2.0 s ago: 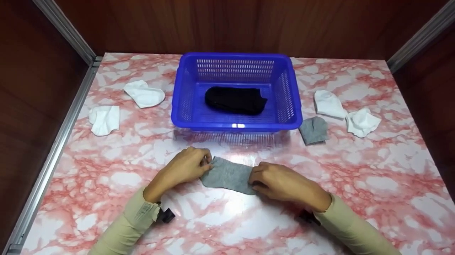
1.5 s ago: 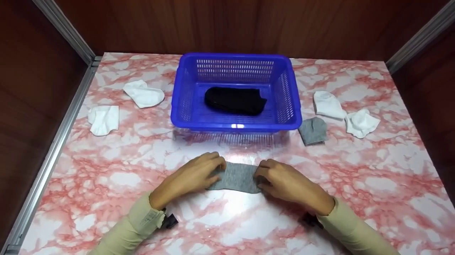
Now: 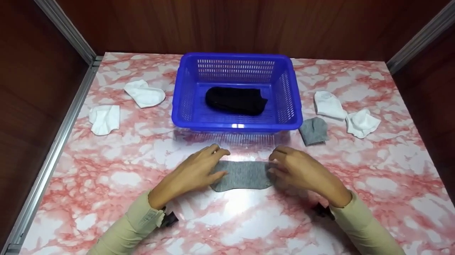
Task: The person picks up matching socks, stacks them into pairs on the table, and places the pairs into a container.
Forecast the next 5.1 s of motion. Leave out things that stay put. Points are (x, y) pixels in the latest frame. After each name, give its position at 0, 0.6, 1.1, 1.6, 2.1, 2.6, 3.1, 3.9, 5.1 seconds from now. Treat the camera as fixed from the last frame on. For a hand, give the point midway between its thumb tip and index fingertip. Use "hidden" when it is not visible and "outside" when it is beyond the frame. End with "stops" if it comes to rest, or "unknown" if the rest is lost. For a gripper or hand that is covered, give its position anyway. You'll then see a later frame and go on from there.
gray ankle sock: (314, 131) (314, 131) (314, 131) (314, 131) (311, 130) (312, 130) (315, 127) (320, 123) (265, 170)
left hand: (232, 161) (218, 115) (203, 81) (193, 71) (193, 74) (186, 74) stops
right hand: (274, 165) (302, 138) (318, 113) (318, 118) (317, 121) (316, 126) (317, 122) (318, 117) (269, 161)

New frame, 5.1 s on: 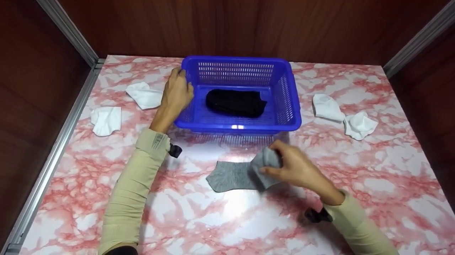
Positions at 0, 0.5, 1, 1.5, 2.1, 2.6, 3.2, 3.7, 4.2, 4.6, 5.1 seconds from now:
gray ankle sock: (265, 167) (260, 177) (259, 180) (249, 184) (246, 182) (245, 183) (245, 180) (245, 181) (246, 176) stops
left hand: (191, 75) (205, 74) (251, 154) (241, 174) (228, 163) (232, 177) (230, 185) (232, 183) (228, 179) stops
right hand: (268, 162) (263, 166) (262, 164) (262, 166) (267, 172) (265, 184) (272, 188) (268, 187) (269, 184) (267, 184) (268, 177)

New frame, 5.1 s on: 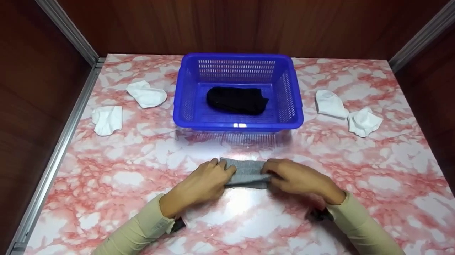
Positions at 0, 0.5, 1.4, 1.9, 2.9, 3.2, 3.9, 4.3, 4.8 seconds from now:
gray ankle sock: (245, 186) (245, 186) (245, 186) (244, 172) (244, 170) (243, 167) (247, 140) (247, 128) (242, 107)
gray ankle sock: (247, 173) (249, 167) (246, 173) (245, 171) (246, 169) (246, 166) (248, 140) (247, 128) (243, 106)
left hand: (229, 174) (231, 165) (224, 161) (228, 162) (226, 159) (225, 155) (224, 129) (222, 116) (222, 93)
right hand: (270, 175) (273, 157) (275, 168) (273, 164) (276, 161) (282, 155) (288, 129) (285, 119) (281, 101)

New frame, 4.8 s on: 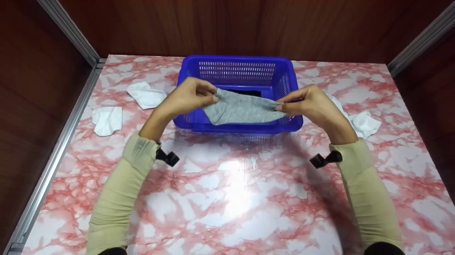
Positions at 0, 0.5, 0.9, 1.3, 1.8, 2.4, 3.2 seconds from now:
gray ankle sock: (242, 109) (239, 98) (235, 94) (234, 94) (236, 96) (235, 100) (234, 99)
gray ankle sock: (243, 108) (239, 97) (235, 92) (234, 93) (236, 95) stops
left hand: (222, 95) (219, 85) (216, 84) (215, 85) (216, 84) (215, 89) (215, 90)
right hand: (280, 104) (275, 92) (270, 86) (266, 87) (264, 88) (262, 95) (260, 98)

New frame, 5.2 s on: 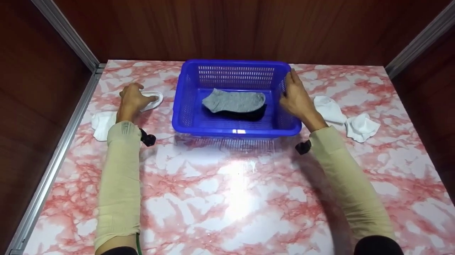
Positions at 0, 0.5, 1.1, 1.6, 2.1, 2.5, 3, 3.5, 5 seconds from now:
white ankle sock: (150, 101) (144, 99) (144, 99) (148, 94) (158, 93) (175, 100) (214, 133) (242, 178) (242, 173)
left hand: (153, 90) (145, 94) (147, 92) (153, 88) (164, 88) (181, 94) (223, 130) (250, 174) (242, 185)
right hand: (289, 79) (288, 78) (289, 79) (290, 80) (290, 80) (289, 80) (288, 78) (290, 79) (261, 175)

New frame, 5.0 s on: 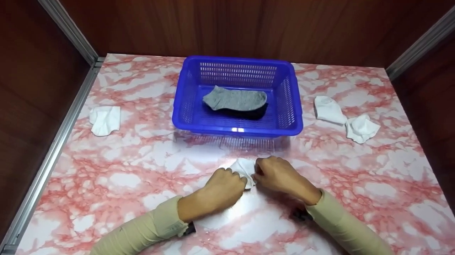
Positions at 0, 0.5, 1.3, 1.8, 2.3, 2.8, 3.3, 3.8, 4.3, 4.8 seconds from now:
left hand: (243, 183) (215, 169) (236, 176) (231, 174) (232, 168) (232, 132) (212, 87) (203, 77) (196, 77) (190, 82)
right hand: (261, 174) (275, 177) (267, 176) (269, 178) (267, 175) (293, 147) (339, 121) (356, 117) (359, 120) (358, 121)

